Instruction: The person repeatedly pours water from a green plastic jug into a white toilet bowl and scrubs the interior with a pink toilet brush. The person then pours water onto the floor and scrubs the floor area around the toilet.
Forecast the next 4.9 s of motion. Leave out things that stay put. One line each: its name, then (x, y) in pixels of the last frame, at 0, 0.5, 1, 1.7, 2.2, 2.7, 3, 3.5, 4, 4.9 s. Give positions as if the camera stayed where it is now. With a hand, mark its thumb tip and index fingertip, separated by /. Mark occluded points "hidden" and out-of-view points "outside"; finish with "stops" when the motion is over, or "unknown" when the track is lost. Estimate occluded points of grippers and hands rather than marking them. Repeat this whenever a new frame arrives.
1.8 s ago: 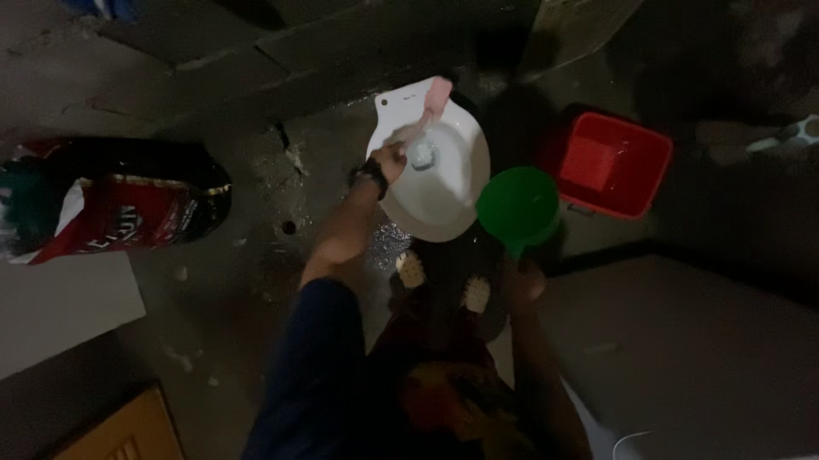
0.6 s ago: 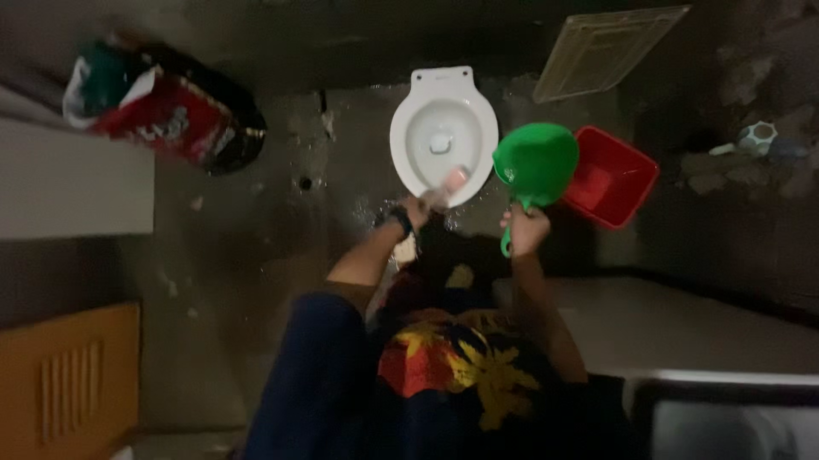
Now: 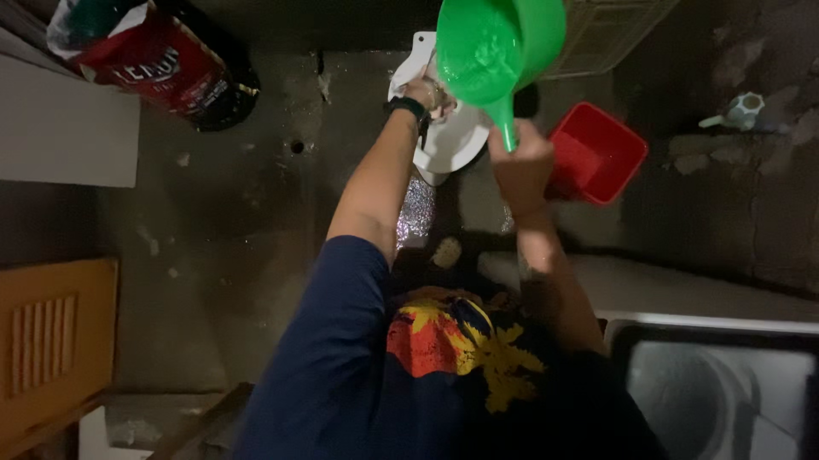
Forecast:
green plastic jug: (499, 49) (520, 80) (441, 81) (401, 96) (402, 123) (369, 200) (364, 199) (362, 165) (332, 176) (336, 223)
pink toilet brush: (442, 107) (436, 74) hidden hidden hidden (448, 196) (414, 199) (412, 170) (409, 194) (390, 216)
left hand: (451, 87)/(448, 98) (450, 107)/(436, 87) (448, 120)/(445, 161) (423, 156)/(428, 165) (425, 184)/(431, 182) (386, 228)/(389, 234) (391, 236)/(386, 236) (376, 211)/(369, 204) (348, 209)/(347, 203) (349, 244)/(348, 237)
right hand: (500, 126)/(506, 127) (500, 142)/(495, 150) (460, 147)/(439, 159) (427, 151)/(411, 165) (417, 159)/(405, 163) (439, 205)/(435, 214) (421, 212)/(426, 222) (391, 193)/(393, 183) (423, 213)/(425, 205) (406, 236)/(410, 229)

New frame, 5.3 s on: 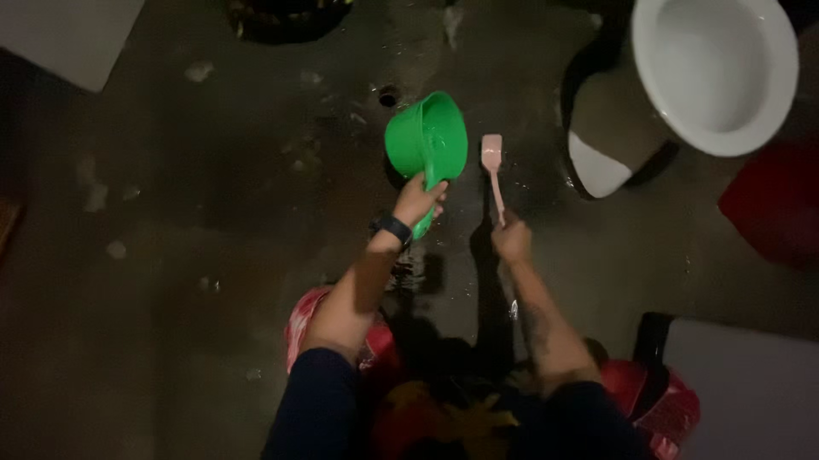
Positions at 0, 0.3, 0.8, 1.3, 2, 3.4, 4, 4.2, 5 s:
green plastic jug: (426, 141) (422, 131) (400, 132) (382, 136) (372, 145) (390, 161) (406, 168) stops
pink toilet brush: (495, 183) (569, 219) (536, 194) (489, 178) (491, 176) (547, 234) (665, 301) (587, 272) (516, 244)
left hand: (444, 185)/(440, 179) (439, 176)/(435, 167) (421, 177)/(411, 165) (404, 171)/(403, 164) (397, 168)/(397, 165) (411, 190)/(410, 186) (418, 201)/(415, 198) stops
right hand: (501, 222)/(506, 210) (565, 248)/(568, 254) (542, 238)/(545, 229) (503, 218)/(505, 209) (499, 218)/(494, 215) (532, 266)/(536, 268) (615, 295)/(618, 301) (537, 291)/(538, 293) (478, 278)/(475, 286)

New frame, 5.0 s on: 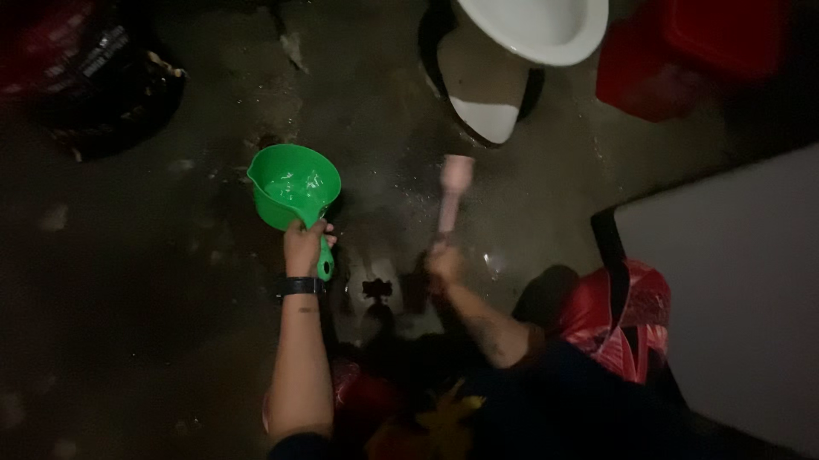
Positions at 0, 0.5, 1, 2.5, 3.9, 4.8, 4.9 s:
green plastic jug: (294, 189) (298, 193) (297, 190) (294, 188) (288, 196) (290, 199) (288, 206)
pink toilet brush: (449, 210) (476, 189) (479, 177) (429, 222) (389, 202) (492, 195) (552, 222)
right hand: (430, 258)/(431, 267) (460, 218)/(460, 221) (475, 207)/(474, 204) (431, 255)/(433, 243) (398, 228)/(394, 221) (489, 234)/(490, 242) (526, 237)/(528, 245)

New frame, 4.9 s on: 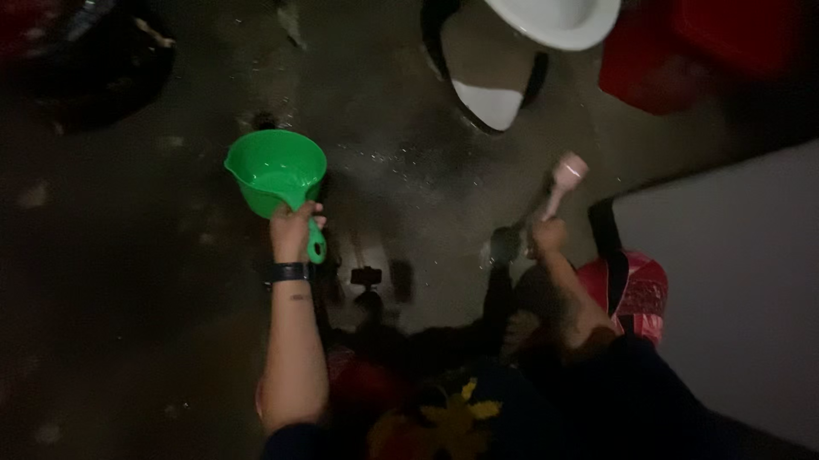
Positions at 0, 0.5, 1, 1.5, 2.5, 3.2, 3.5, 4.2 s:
green plastic jug: (278, 176) (284, 170) (293, 166) (298, 171) (281, 160) (279, 152) (279, 151) (273, 145)
pink toilet brush: (557, 195) (407, 204) (483, 236) (510, 254) (384, 183) (397, 154) (447, 152) (458, 209)
left hand: (311, 199)/(309, 196) (318, 199)/(312, 194) (328, 200)/(321, 197) (328, 205)/(321, 199) (319, 191)/(313, 186) (316, 185)/(310, 178) (315, 182)/(310, 176) (311, 175)/(303, 167)
right hand: (528, 211)/(530, 220) (419, 240)/(419, 241) (469, 269)/(472, 270) (495, 280)/(497, 283) (390, 223)/(392, 208) (408, 186)/(411, 173) (443, 181)/(443, 173) (507, 222)/(505, 217)

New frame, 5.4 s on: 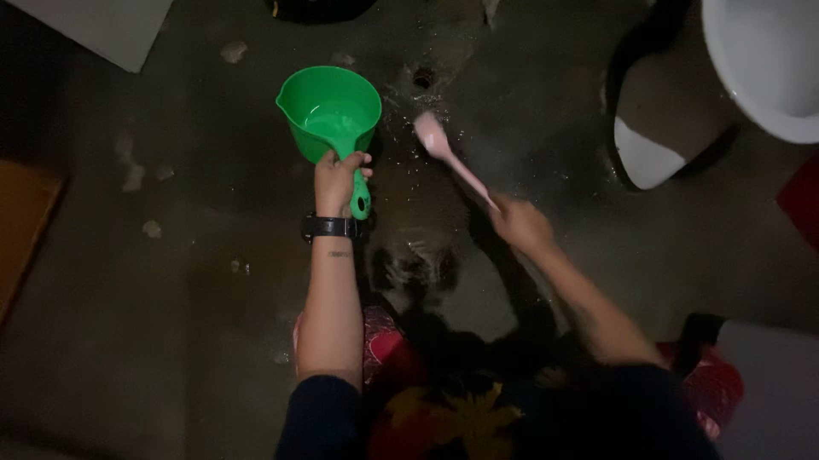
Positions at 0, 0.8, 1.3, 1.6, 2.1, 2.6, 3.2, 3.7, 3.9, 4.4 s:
green plastic jug: (330, 118) (337, 119) (343, 120) (348, 122) (356, 123) (357, 122) (366, 121) outside outside (334, 108)
pink toilet brush: (461, 167) (433, 200) (456, 145) (564, 224) (523, 125) (463, 114) (451, 111) (484, 78) (510, 52) (488, 107)
left hand: (360, 153)/(357, 147) (364, 156)/(363, 151) (369, 157)/(366, 150) (371, 162)/(367, 151) (376, 166)/(374, 154) (380, 163)/(378, 154) (393, 164)/(382, 149) (441, 89)/(415, 49) (415, 66)/(395, 38) (370, 132)/(366, 124)
right hand: (495, 213)/(494, 197) (472, 236)/(466, 217) (487, 185)/(486, 167) (565, 264)/(567, 258) (527, 164)/(527, 160) (472, 147)/(472, 145) (458, 139)/(462, 130) (491, 114)/(502, 97) (521, 116)/(532, 95) (498, 143)/(506, 127)

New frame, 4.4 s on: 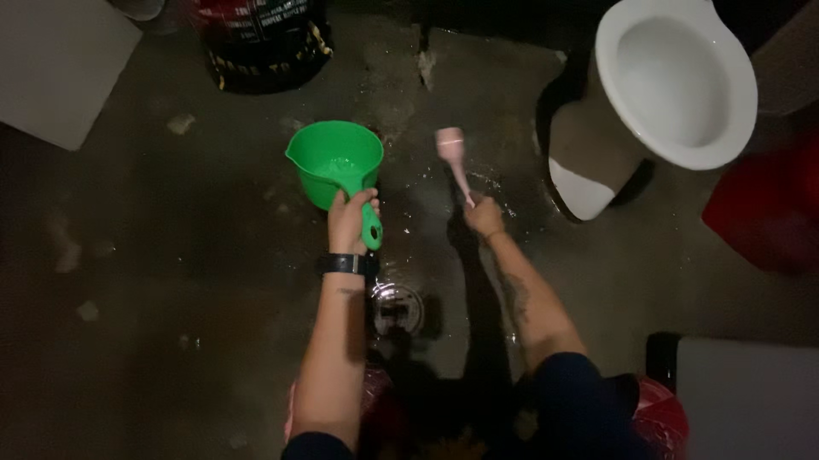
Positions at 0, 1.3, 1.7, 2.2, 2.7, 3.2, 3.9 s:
pink toilet brush: (459, 172) (493, 224) (620, 331) (481, 245) (514, 303) (506, 266) (586, 342)
left hand: (370, 188)/(364, 182) (364, 200)/(355, 185) (376, 205)/(372, 199) (375, 207)/(361, 192) (372, 209)/(357, 194) (364, 214)/(347, 197) (368, 213)/(360, 202)
right hand: (471, 202)/(476, 189) (493, 262)/(495, 253) (598, 333)/(588, 335) (485, 279)/(484, 269) (496, 342)/(499, 337) (493, 296)/(491, 293) (560, 351)/(556, 353)

